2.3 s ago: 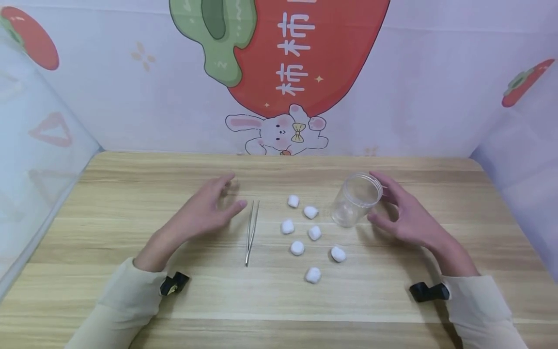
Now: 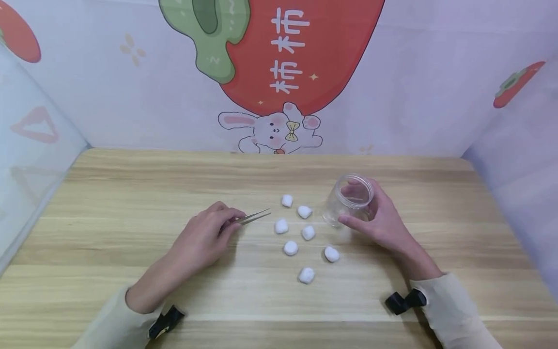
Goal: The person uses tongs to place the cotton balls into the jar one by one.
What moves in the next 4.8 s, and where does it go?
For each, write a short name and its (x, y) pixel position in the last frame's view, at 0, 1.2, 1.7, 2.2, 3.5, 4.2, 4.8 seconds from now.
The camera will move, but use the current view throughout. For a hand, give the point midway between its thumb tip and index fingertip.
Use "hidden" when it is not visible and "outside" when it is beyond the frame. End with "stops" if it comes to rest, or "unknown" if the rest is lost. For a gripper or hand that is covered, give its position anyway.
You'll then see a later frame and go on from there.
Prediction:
metal tweezers: (242, 221) (246, 228) (248, 225) (250, 226) (248, 225) (256, 219) (275, 204)
white cotton ball: (281, 227) (281, 227) (281, 227) (281, 227) (279, 224) (290, 213) (310, 197)
left hand: (240, 223) (248, 231) (252, 228) (255, 229) (254, 230) (261, 224) (278, 211)

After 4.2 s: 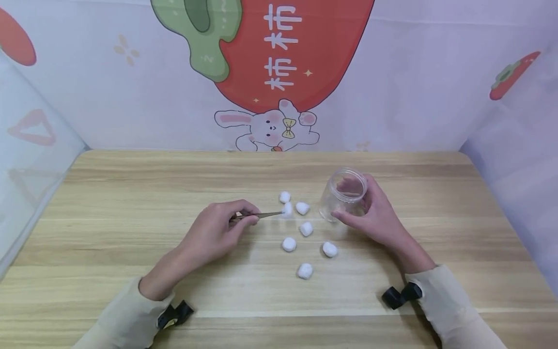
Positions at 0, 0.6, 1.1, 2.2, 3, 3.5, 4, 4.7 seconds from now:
metal tweezers: (253, 216) (271, 201) (284, 188) (301, 185) (302, 186) (306, 184) stops
white cotton ball: (287, 209) (305, 193) (321, 180) (337, 179) (337, 180) (341, 179) (340, 177) (322, 200)
left hand: (258, 221) (274, 207) (289, 193) (304, 189) (305, 191) (306, 189) stops

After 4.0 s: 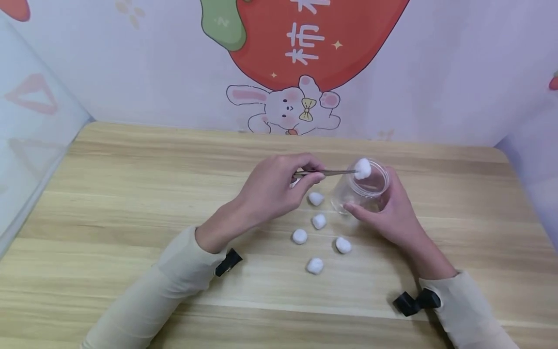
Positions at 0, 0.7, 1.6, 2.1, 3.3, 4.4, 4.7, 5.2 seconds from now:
metal tweezers: (323, 174) (325, 170) (282, 173) (274, 177) (273, 185) stops
white cotton ball: (363, 169) (340, 193) stops
left hand: (324, 177) (325, 175) (285, 177) (278, 179) (278, 188) stops

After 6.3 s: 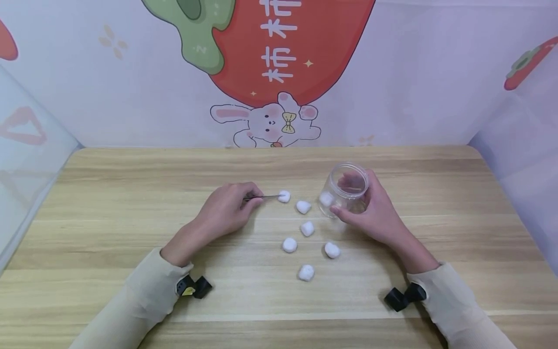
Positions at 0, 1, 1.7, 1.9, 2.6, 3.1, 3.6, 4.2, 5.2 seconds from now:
metal tweezers: (256, 198) (259, 194) (264, 187) (270, 182) (289, 176) (302, 172) (303, 174) stops
white cotton ball: (284, 196) (288, 192) (295, 182) (302, 176) (323, 171) (336, 169) (336, 171) (336, 172) (333, 203)
left hand: (262, 202) (264, 198) (269, 192) (274, 187) (292, 182) (303, 179) (304, 181) stops

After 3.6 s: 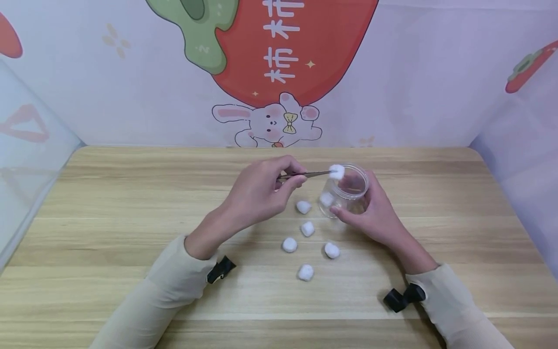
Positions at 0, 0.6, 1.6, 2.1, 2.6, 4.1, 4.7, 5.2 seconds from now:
metal tweezers: (304, 174) (305, 175) (307, 177) (306, 178) (293, 183) (252, 248) (257, 245) (257, 246)
white cotton ball: (337, 172) (337, 172) (334, 204) stops
left hand: (305, 181) (306, 181) (308, 183) (306, 184) (295, 188) (255, 253) (262, 250) (263, 250)

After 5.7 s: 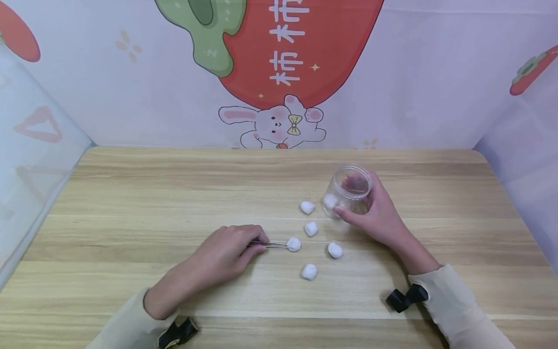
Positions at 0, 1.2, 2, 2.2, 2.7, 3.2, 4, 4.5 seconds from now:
metal tweezers: (262, 244) (266, 234) (273, 210) (275, 203) (285, 195) (295, 186) (307, 184) (310, 185)
white cotton ball: (294, 244) (299, 230) (305, 202) (306, 195) (317, 186) (328, 177) (340, 177) (342, 178)
left hand: (267, 250) (270, 240) (275, 215) (275, 208) (286, 200) (295, 192) (306, 191) (310, 191)

